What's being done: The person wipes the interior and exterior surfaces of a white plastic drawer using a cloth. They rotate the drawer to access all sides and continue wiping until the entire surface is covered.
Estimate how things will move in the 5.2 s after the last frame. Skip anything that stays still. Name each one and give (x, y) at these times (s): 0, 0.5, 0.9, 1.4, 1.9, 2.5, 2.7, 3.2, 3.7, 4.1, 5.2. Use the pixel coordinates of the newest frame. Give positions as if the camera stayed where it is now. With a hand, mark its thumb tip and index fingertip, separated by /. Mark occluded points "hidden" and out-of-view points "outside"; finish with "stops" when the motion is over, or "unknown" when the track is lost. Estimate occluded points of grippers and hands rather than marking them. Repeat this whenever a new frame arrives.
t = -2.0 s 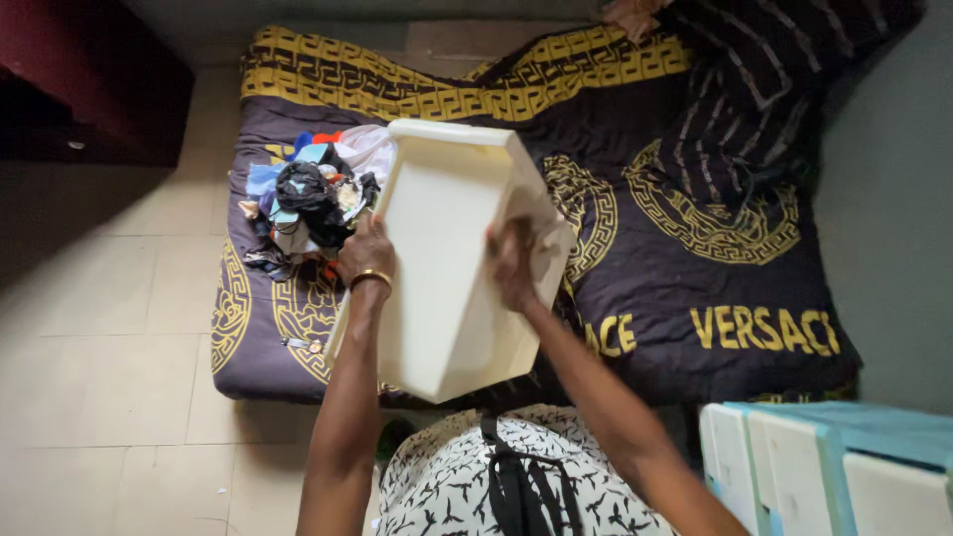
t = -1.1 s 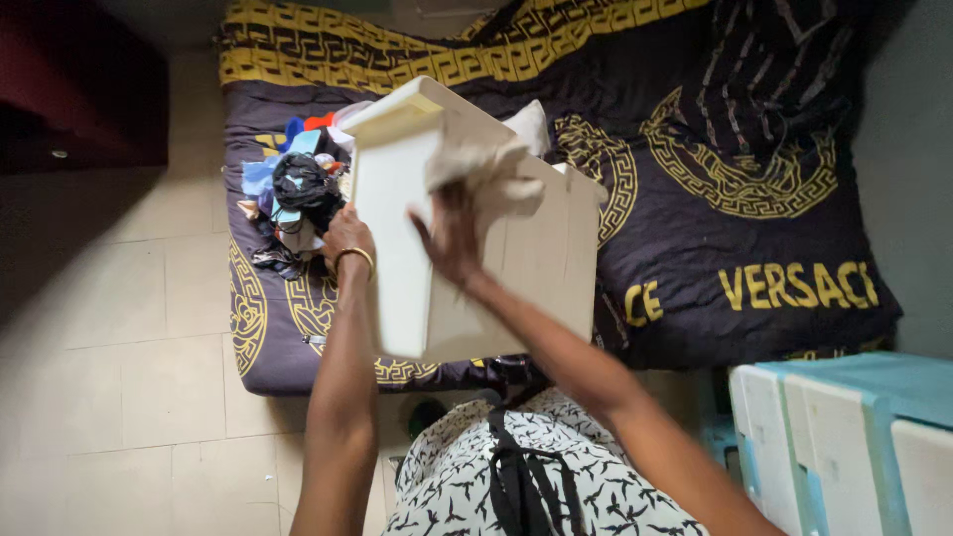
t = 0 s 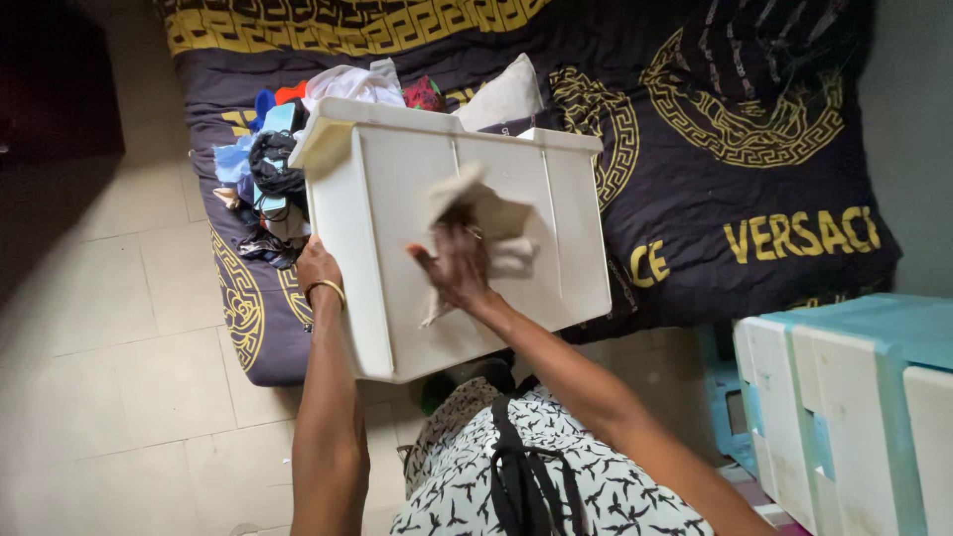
white plastic drawer: (454, 235) (452, 244) (439, 252) (447, 251) (441, 243) (449, 249) (446, 244) (452, 255) (464, 254) stops
beige cleaning cloth: (479, 226) (501, 167) (554, 169) (455, 256) (592, 266) (498, 317) (500, 298) (626, 247) (385, 212) (430, 134) (511, 191)
left hand: (312, 236)/(319, 242) (322, 268)/(334, 282) (315, 279)/(328, 295) (319, 280)/(328, 295) (324, 282)/(335, 292) (328, 289)/(335, 306) (329, 293)/(339, 309) (332, 292)/(341, 306) (334, 285)/(342, 295) (339, 289)/(350, 303) (335, 285)/(350, 302)
right hand: (420, 245)/(439, 215) (445, 146)/(456, 140) (512, 134)/(527, 132) (421, 332)/(412, 283) (565, 301)/(572, 299) (464, 373)/(463, 322) (468, 328)/(456, 307) (608, 246)/(621, 238) (389, 265)/(386, 226) (428, 151)/(430, 151) (539, 164)/(534, 165)

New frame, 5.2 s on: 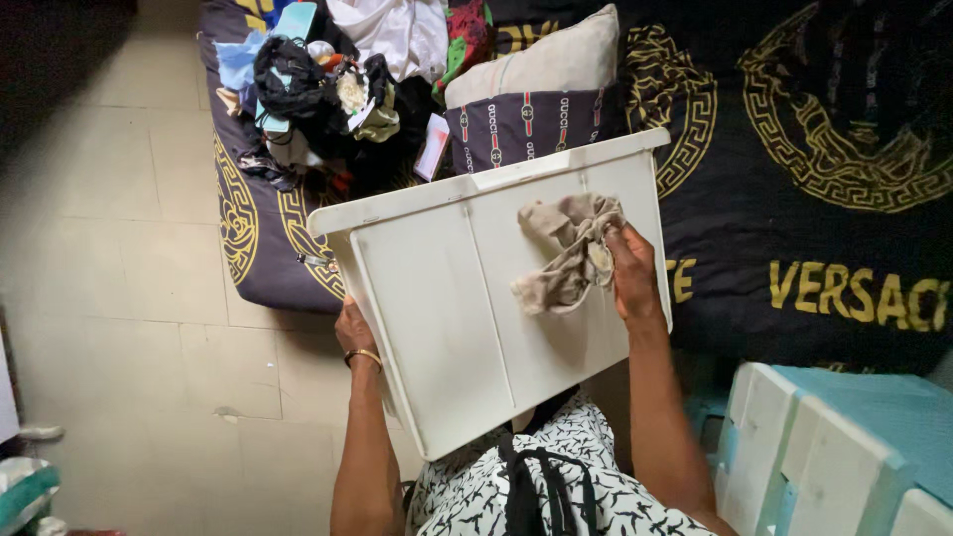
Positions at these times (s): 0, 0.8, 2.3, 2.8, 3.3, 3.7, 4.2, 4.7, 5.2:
white plastic drawer: (494, 283) (495, 271) (508, 267) (500, 253) (507, 250) (501, 265) (497, 246) (494, 253) (479, 242)
beige cleaning cloth: (569, 250) (388, 253) (584, 432) (742, 486) (825, 523) (537, 429) (576, 388) (644, 360) (682, 305)
left hand: (346, 296)/(361, 307) (343, 291)/(359, 299) (354, 267)/(366, 270) (368, 263)/(382, 271) (361, 279)/(379, 281) (365, 287)/(379, 287) (357, 291)/(372, 295) (357, 293)/(367, 293) (352, 289)/(361, 292)
right hand: (614, 232)/(606, 220) (342, 336)/(338, 263) (579, 445)/(574, 433) (792, 523)/(786, 509) (823, 503)/(815, 487) (640, 426)/(655, 385) (571, 413)/(590, 365) (601, 377)/(596, 377) (667, 314)/(683, 311)

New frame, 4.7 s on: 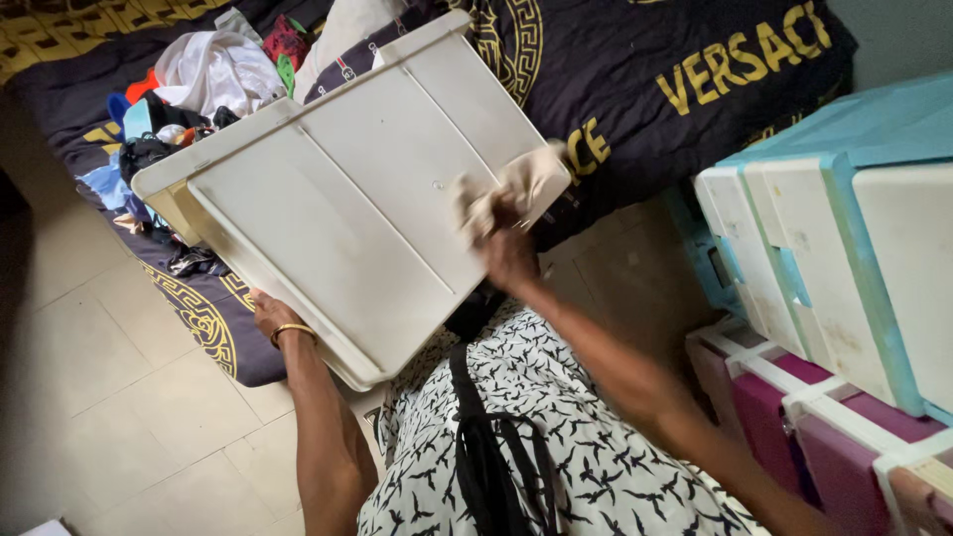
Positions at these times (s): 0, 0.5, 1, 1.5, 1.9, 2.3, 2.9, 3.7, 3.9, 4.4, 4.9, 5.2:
white plastic drawer: (357, 201) (342, 200) (364, 207) (369, 208) (356, 224) (358, 202) (354, 191) (334, 169) (331, 171) (344, 178) (350, 181) (356, 193)
beige cleaning cloth: (506, 197) (528, 144) (229, 185) (229, 137) (395, 27) (502, 92) (376, 171) (687, 297) (738, 276) (664, 159) (595, 179) (643, 254)
left hand: (251, 292)/(271, 293) (248, 292)/(269, 298) (245, 296)/(267, 302) (244, 296)/(275, 307) (245, 301)/(273, 310) (236, 275)/(265, 284) (239, 270)/(269, 283) (240, 251)/(270, 254) (242, 253)/(270, 254) (249, 262)/(276, 260) stops
right hand: (478, 231)/(486, 239) (520, 158)/(534, 149) (217, 253)/(175, 234) (213, 159)/(189, 138) (385, 55)/(378, 30) (477, 101)/(479, 77) (397, 237)/(381, 240) (738, 276)/(744, 260) (793, 289)/(807, 254) (718, 147)/(749, 130) (627, 208)/(639, 200) (672, 214)/(668, 213)

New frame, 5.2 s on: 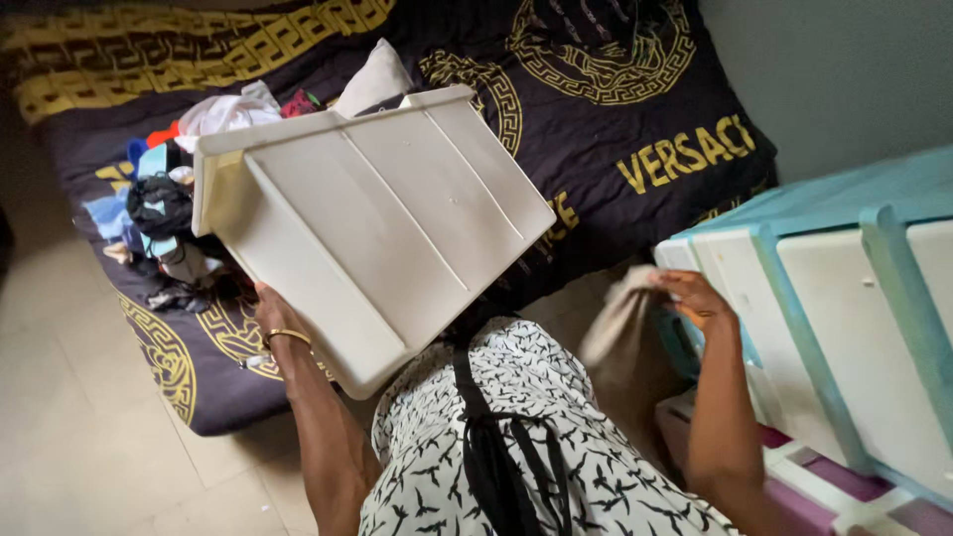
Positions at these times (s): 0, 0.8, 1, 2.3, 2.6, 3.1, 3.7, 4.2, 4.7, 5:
white plastic drawer: (369, 231) (275, 246) (209, 284) (199, 490) (209, 470) (221, 403) (233, 371) (204, 336) (180, 376) (78, 418)
beige cleaning cloth: (621, 313) (517, 222) stops
left hand: (256, 279)/(282, 285) (208, 321)/(232, 323) (148, 359)/(180, 353) (211, 493)/(181, 509) (259, 441)/(230, 436) (300, 391)/(284, 375) (311, 410)/(300, 393) (279, 496)/(266, 484) (243, 529)/(234, 523) outside
right hand: (647, 276)/(643, 277) (510, 113)/(511, 110) (448, 175)/(445, 168) (255, 448)/(272, 394) (244, 435)/(292, 388) (274, 374)/(295, 359) (320, 329)/(322, 323) (309, 310)/(314, 308) (311, 326)/(312, 321) (241, 346)/(236, 328)

